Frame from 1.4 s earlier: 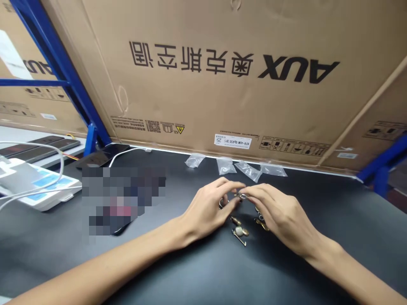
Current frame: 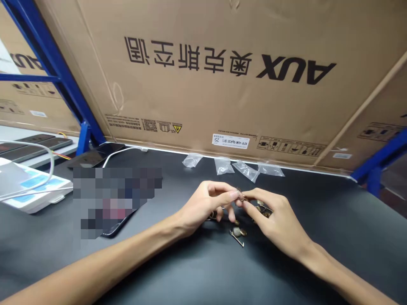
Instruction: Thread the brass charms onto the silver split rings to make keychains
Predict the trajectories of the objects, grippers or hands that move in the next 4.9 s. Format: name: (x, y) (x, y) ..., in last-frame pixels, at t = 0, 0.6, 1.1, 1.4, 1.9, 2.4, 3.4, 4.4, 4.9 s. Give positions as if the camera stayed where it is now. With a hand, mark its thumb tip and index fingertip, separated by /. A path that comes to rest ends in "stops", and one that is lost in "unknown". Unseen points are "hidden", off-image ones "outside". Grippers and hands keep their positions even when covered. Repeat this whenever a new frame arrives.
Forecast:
silver split ring: (240, 198) (241, 196) (239, 193) (237, 191) (243, 202) (242, 195) hidden (218, 193) (218, 193)
left hand: (242, 194)/(243, 205) (242, 196)/(243, 206) (242, 193)/(238, 203) (244, 197)/(237, 202) (235, 202)/(238, 205) (243, 196)/(245, 197) (223, 188)/(229, 192) (208, 177)/(199, 186) (208, 184)/(201, 194)
right hand: (243, 202)/(238, 206) (245, 204)/(239, 203) (247, 202)/(238, 201) (248, 200)/(240, 203) (253, 205)/(256, 225) (252, 202)/(247, 217) (253, 210)/(250, 226) (271, 179)/(282, 197) (267, 184)/(278, 200)

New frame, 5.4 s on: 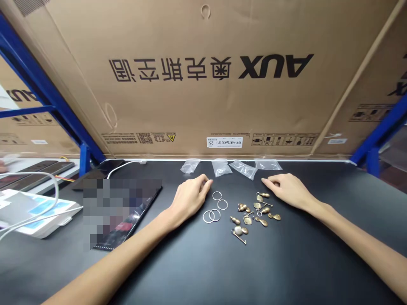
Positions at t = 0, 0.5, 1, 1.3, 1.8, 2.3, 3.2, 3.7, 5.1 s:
silver split ring: (218, 196) (208, 195) (232, 196) (242, 201) (241, 204) (239, 203) (231, 195) (234, 201) (232, 199)
left hand: (210, 184)/(209, 189) (206, 192)/(204, 197) (224, 200)/(224, 201) (239, 206)/(243, 210) (243, 211)/(245, 222) (236, 209)/(236, 213) (228, 204)/(229, 208) (235, 211)/(231, 215) (232, 205)/(231, 209)
right hand: (264, 180)/(278, 193) (264, 180)/(278, 193) (245, 196)/(239, 188) (247, 199)/(242, 202) (247, 203)/(242, 209) (246, 202)/(241, 202) (244, 197)/(243, 204) (239, 203)/(238, 206) (244, 212)/(237, 210)

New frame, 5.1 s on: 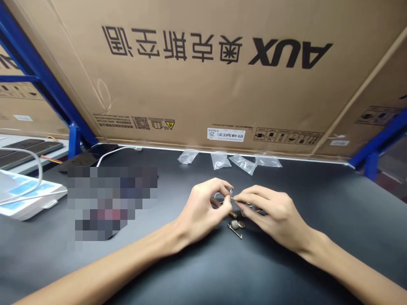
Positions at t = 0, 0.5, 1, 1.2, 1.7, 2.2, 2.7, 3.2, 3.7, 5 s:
silver split ring: (231, 193) (227, 185) (231, 191) (233, 195) (229, 184) (229, 187) (237, 197) (236, 197) (234, 201) (231, 184)
brass gourd charm: (233, 199) (228, 195) (228, 194) (228, 194) (228, 193) (230, 198) (233, 204) (235, 210) (239, 207) (230, 192)
brass key charm: (245, 212) (245, 212) (245, 212) (245, 212) (245, 212) (238, 201) (240, 199) hidden hidden (237, 184)
brass teardrop charm: hidden hidden (241, 193) (236, 199) hidden hidden hidden hidden (244, 206) (237, 194)
left hand: (230, 200)/(229, 204) (226, 194)/(228, 195) (228, 202)/(230, 204) (231, 206)/(231, 208) (227, 195)/(229, 197) (226, 196)/(228, 199) (230, 207)/(235, 208) (234, 197)/(240, 188) (231, 197)/(234, 197) (215, 194)/(212, 199)
right hand: (243, 207)/(235, 205) (245, 202)/(243, 202) (246, 195)/(242, 196) (244, 203)/(239, 203) (250, 200)/(245, 198) (246, 201)/(244, 202) (247, 201)/(242, 202) (249, 199)/(244, 200) (248, 203)/(243, 202) (251, 194)/(245, 194)

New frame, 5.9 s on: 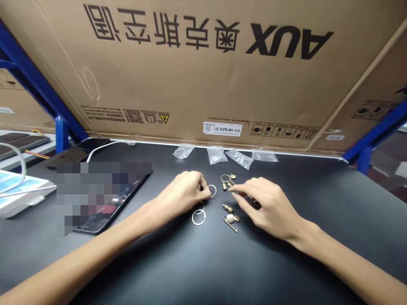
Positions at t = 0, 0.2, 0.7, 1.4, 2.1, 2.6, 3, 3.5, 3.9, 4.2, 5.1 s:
silver split ring: (211, 191) (226, 194) (237, 191) (236, 196) (220, 176) (222, 177) (223, 176) (231, 188) (221, 178) (221, 177) (228, 182)
brass key charm: (230, 222) (230, 222) (230, 222) (230, 222) (227, 215) (228, 216) (231, 205) (236, 190) hidden hidden hidden
brass gourd charm: (228, 208) (228, 208) (228, 208) (228, 208) (228, 208) (228, 208) (228, 208) (226, 207) (225, 205) (226, 205) (238, 188)
left hand: (207, 191)/(203, 196) (220, 194)/(219, 203) (236, 191)/(235, 194) (235, 205)/(236, 210) (220, 182)/(221, 183) (221, 183)/(224, 184) (221, 184)/(225, 184) (228, 197)/(232, 199) (226, 183)/(224, 190) (222, 180)/(222, 184) (225, 189)/(228, 192)
right hand: (238, 197)/(231, 192) (239, 197)/(230, 189) (242, 189)/(240, 191) (240, 194)/(237, 197) (235, 217)/(234, 221) (234, 218)/(236, 221) (235, 208)/(232, 212) (243, 195)/(237, 195) (237, 207)/(232, 208) (230, 207)/(230, 206) (243, 192)/(240, 193)

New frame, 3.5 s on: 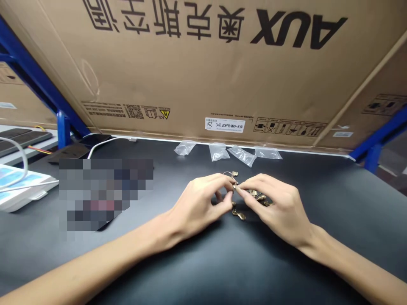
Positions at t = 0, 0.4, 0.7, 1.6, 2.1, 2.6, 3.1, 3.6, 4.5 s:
silver split ring: (233, 186) (224, 175) (224, 174) (229, 180) (232, 188) (222, 172) (221, 171) (228, 179) (232, 184)
brass gourd charm: (228, 204) (226, 203) (228, 203) (241, 186) (235, 190) hidden hidden hidden hidden
brass teardrop charm: (240, 215) (240, 215) (240, 215) (240, 215) (240, 215) (240, 215) (236, 208) (240, 188) (234, 191)
left hand: (229, 195)/(234, 197) (228, 180)/(226, 187) (223, 177)/(224, 182) (227, 187)/(230, 189) (229, 193)/(231, 197) (227, 172)/(222, 180) (226, 171)/(222, 178) (226, 187)/(227, 189) (233, 186)/(234, 193)
right hand: (245, 193)/(239, 193) (239, 206)/(234, 207) (232, 205)/(231, 204) (245, 190)/(242, 191) (245, 196)/(236, 195) (247, 201)/(244, 201) (243, 208)/(243, 212) (244, 191)/(241, 193) (237, 200)/(239, 190)

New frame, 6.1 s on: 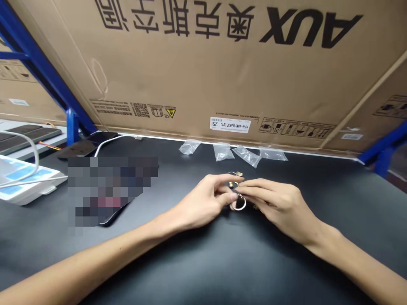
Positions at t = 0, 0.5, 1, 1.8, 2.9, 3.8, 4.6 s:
silver split ring: (239, 202) (230, 203) stops
silver split ring: hidden hidden (208, 198) (235, 190) (239, 187) (239, 187) (236, 188)
brass key charm: hidden hidden hidden hidden (254, 186) (246, 187) (240, 193)
right hand: (252, 197)/(237, 194) (258, 207)/(260, 210) (258, 197)/(252, 200) (246, 199)/(241, 202) (253, 181)/(244, 184) (248, 188)/(241, 188) (247, 202)/(239, 199)

